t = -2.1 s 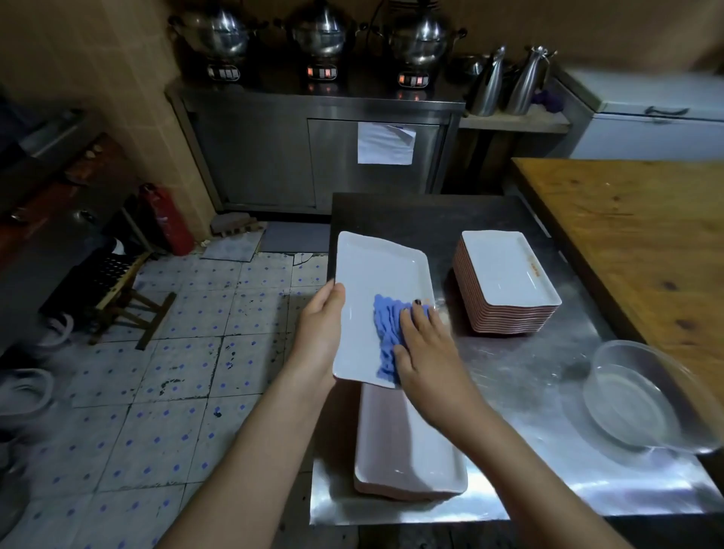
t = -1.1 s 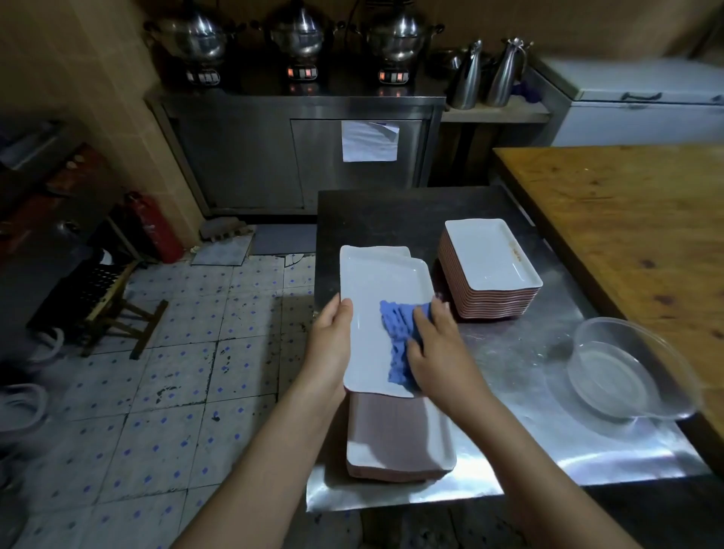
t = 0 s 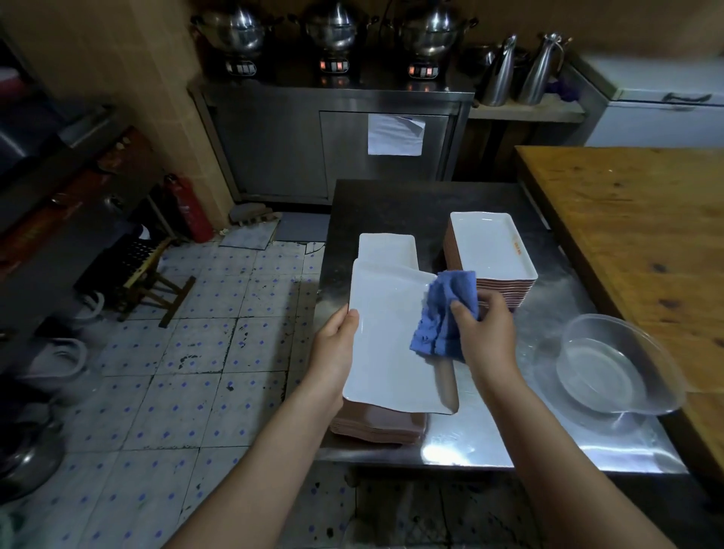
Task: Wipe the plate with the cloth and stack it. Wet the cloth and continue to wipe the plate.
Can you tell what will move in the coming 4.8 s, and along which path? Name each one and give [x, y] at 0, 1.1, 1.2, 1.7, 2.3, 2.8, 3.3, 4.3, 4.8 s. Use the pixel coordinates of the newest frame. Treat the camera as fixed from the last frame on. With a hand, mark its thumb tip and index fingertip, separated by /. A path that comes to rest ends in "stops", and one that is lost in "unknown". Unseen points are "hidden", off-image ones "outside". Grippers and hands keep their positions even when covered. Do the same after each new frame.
blue cloth: [443, 315] [431, 354] [427, 354] [434, 351] [576, 345] [642, 353] [635, 362] [619, 354] [635, 340]
white rectangular plate: [398, 336] [381, 366] [380, 366] [378, 360] stops
left hand: [354, 310]/[367, 304] [343, 351]/[344, 350] [347, 352]/[346, 346] [346, 340]/[332, 330] [462, 273]/[447, 264] [525, 283]/[514, 278] [532, 289]/[529, 282] [518, 292]/[516, 285] [518, 293]/[514, 286]
right hand: [457, 298]/[463, 296] [428, 335]/[436, 339] [423, 335]/[431, 338] [431, 326]/[436, 331] [573, 309]/[584, 309] [629, 299]/[625, 309] [627, 296]/[636, 326] [606, 348]/[603, 340] [617, 316]/[608, 324]

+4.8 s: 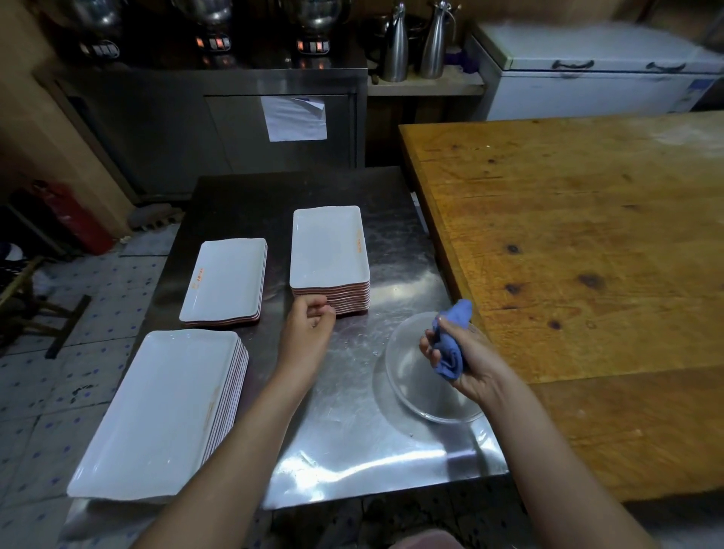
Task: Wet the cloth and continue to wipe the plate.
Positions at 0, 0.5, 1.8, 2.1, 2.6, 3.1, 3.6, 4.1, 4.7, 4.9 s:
blue cloth: [450, 342] [444, 340] [456, 323] [455, 331] [350, 307] [252, 275] [247, 280] [234, 280] [167, 231] [186, 281]
white rectangular plate: [225, 280] [225, 280] [225, 280] [225, 280] [225, 280] [225, 280] [221, 279] [210, 266] [187, 250] [174, 271]
left hand: [326, 305]/[324, 297] [328, 311]/[326, 303] [340, 313]/[338, 306] [341, 313]/[339, 306] [257, 288]/[256, 284] [185, 262]/[182, 260] [205, 280]/[199, 283] [192, 258]/[191, 262] [160, 240]/[169, 244] [153, 251]/[182, 260]
right hand: [433, 317]/[427, 327] [446, 293]/[433, 339] [430, 328]/[435, 326] [448, 324]/[427, 320] [361, 300]/[340, 296] [246, 267]/[255, 267] [233, 275]/[246, 276] [239, 266]/[223, 270] [151, 213]/[162, 217] [171, 258]/[195, 227]

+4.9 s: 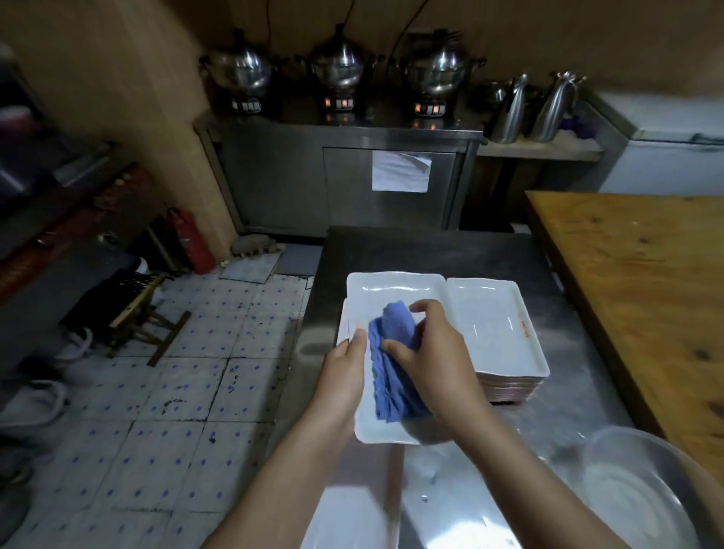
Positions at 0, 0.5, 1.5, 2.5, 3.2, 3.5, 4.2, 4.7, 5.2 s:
blue cloth: [394, 362] [448, 486] [323, 440] [287, 408] [332, 435] [343, 403] [361, 415] [375, 431] [427, 461]
white rectangular plate: [398, 355] [485, 438] [369, 421] [332, 399] [307, 409] [305, 404] [298, 414] [303, 433] [325, 515]
left hand: [364, 326]/[389, 338] [410, 392]/[435, 386] [301, 364]/[340, 387] [273, 346]/[305, 362] [265, 355]/[295, 379] [260, 349]/[287, 377] [257, 359]/[285, 380] [262, 373]/[294, 391] [299, 449]/[311, 473]
right hand: [382, 335]/[405, 305] [436, 444]/[452, 362] [313, 386]/[302, 317] [268, 404]/[273, 339] [326, 418]/[337, 362] [336, 386]/[342, 339] [342, 403]/[390, 365] [369, 416]/[379, 414] [433, 432]/[428, 442]

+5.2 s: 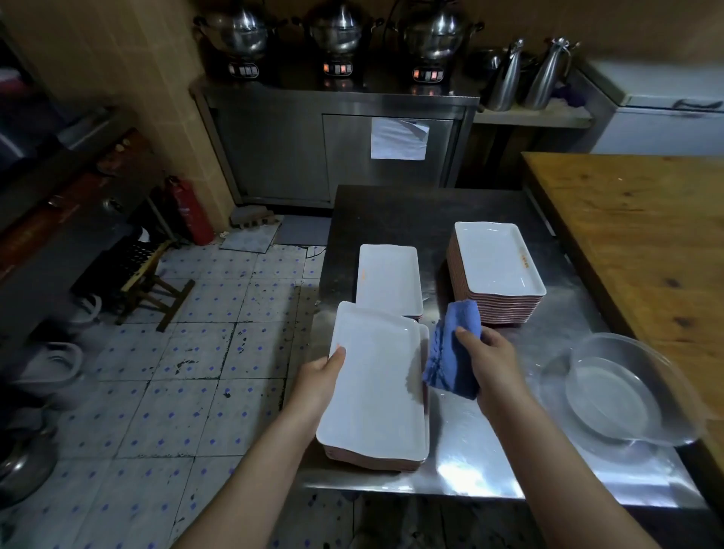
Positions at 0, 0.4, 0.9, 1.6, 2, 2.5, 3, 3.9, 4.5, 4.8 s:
blue cloth: [451, 351] [444, 357] [427, 356] [416, 302] [418, 302] [443, 280] [417, 293] [493, 305] [481, 320] [476, 334]
white rectangular plate: [389, 278] [389, 278] [389, 278] [385, 272] [383, 273] [379, 245] [428, 279] [502, 339] [491, 347] [485, 350]
left hand: [346, 344]/[357, 362] [351, 350]/[346, 377] [348, 358]/[343, 347] [365, 276]/[354, 296] [354, 277]/[351, 283] [349, 245]/[349, 248] [389, 279]/[406, 281] [437, 315]/[453, 313] [423, 322]/[440, 321] [424, 331]/[443, 330]
right hand: [455, 329]/[452, 336] [446, 333]/[444, 336] [426, 334]/[425, 338] [417, 285]/[418, 294] [421, 287]/[420, 294] [449, 264]/[444, 270] [413, 269]/[423, 254] [499, 296]/[504, 254] [489, 311]/[494, 267] [475, 330]/[484, 285]

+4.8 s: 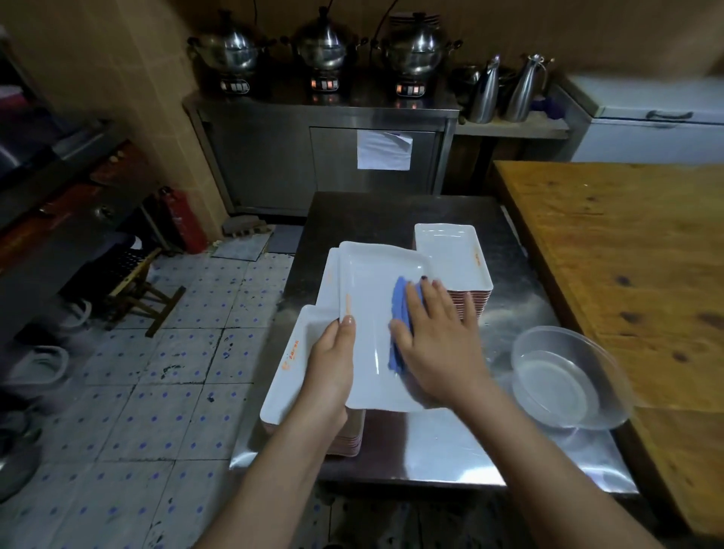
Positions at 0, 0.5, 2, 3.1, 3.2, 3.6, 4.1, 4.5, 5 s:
blue cloth: [403, 319] [361, 341] [403, 322] [352, 330] [351, 330] [370, 336] [368, 358] [363, 356] [362, 307]
white rectangular plate: [391, 326] [402, 327] [397, 326] [345, 308] [342, 308] [328, 333] [330, 365] [347, 381] [339, 409]
left hand: [347, 314]/[366, 313] [346, 312]/[370, 310] [354, 308]/[372, 309] [302, 292]/[319, 292] [298, 293]/[315, 293] [281, 316]/[291, 315] [279, 347]/[285, 353] [295, 363]/[294, 347] [314, 286]/[308, 290]
right hand: [399, 314]/[412, 274] [360, 349]/[352, 301] [406, 307]/[416, 272] [350, 317]/[362, 326] [344, 312]/[353, 320] [375, 309]/[370, 312] [374, 332]/[369, 337] [367, 331]/[364, 337] [363, 284]/[368, 293]

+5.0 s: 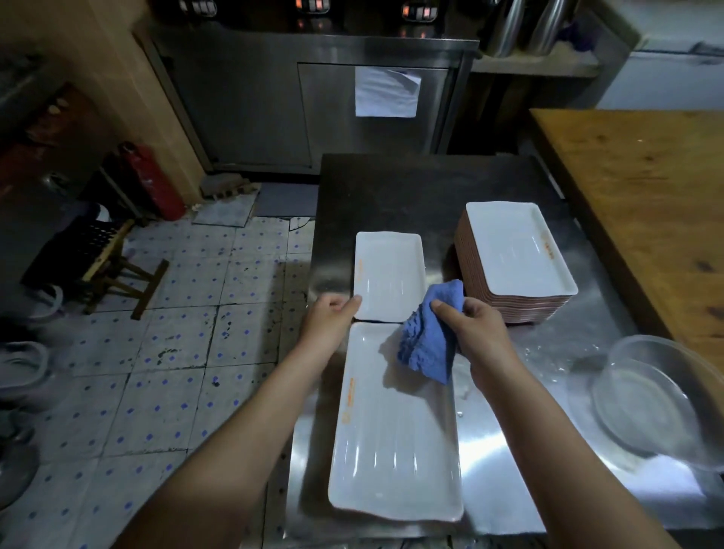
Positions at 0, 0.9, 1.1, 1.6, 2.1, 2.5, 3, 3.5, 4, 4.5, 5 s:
blue cloth: [431, 333] [448, 313] [469, 296] [455, 309] [460, 345] [478, 307] [489, 279] [484, 283] [484, 271] [432, 373] [452, 361]
white rectangular plate: [389, 275] [385, 261] [386, 235] [459, 281] [536, 336] [522, 343] [514, 346] [517, 343] [513, 353] [483, 320] [462, 336]
left hand: [357, 298]/[347, 300] [351, 263]/[350, 265] [353, 242]/[351, 242] [414, 277]/[430, 291] [448, 301]/[467, 295] [434, 304]/[460, 308] [433, 316]/[457, 320] [437, 310]/[463, 317] [435, 316]/[463, 323] [396, 289]/[428, 307] [386, 295]/[416, 307]
right hand: [430, 302]/[437, 314] [452, 285]/[452, 301] [472, 268]/[468, 276] [443, 274]/[449, 273] [459, 321]/[451, 259] [491, 283]/[491, 234] [495, 260]/[498, 215] [485, 274]/[498, 231] [486, 269]/[503, 227] [427, 378]/[413, 316] [465, 365]/[459, 308]

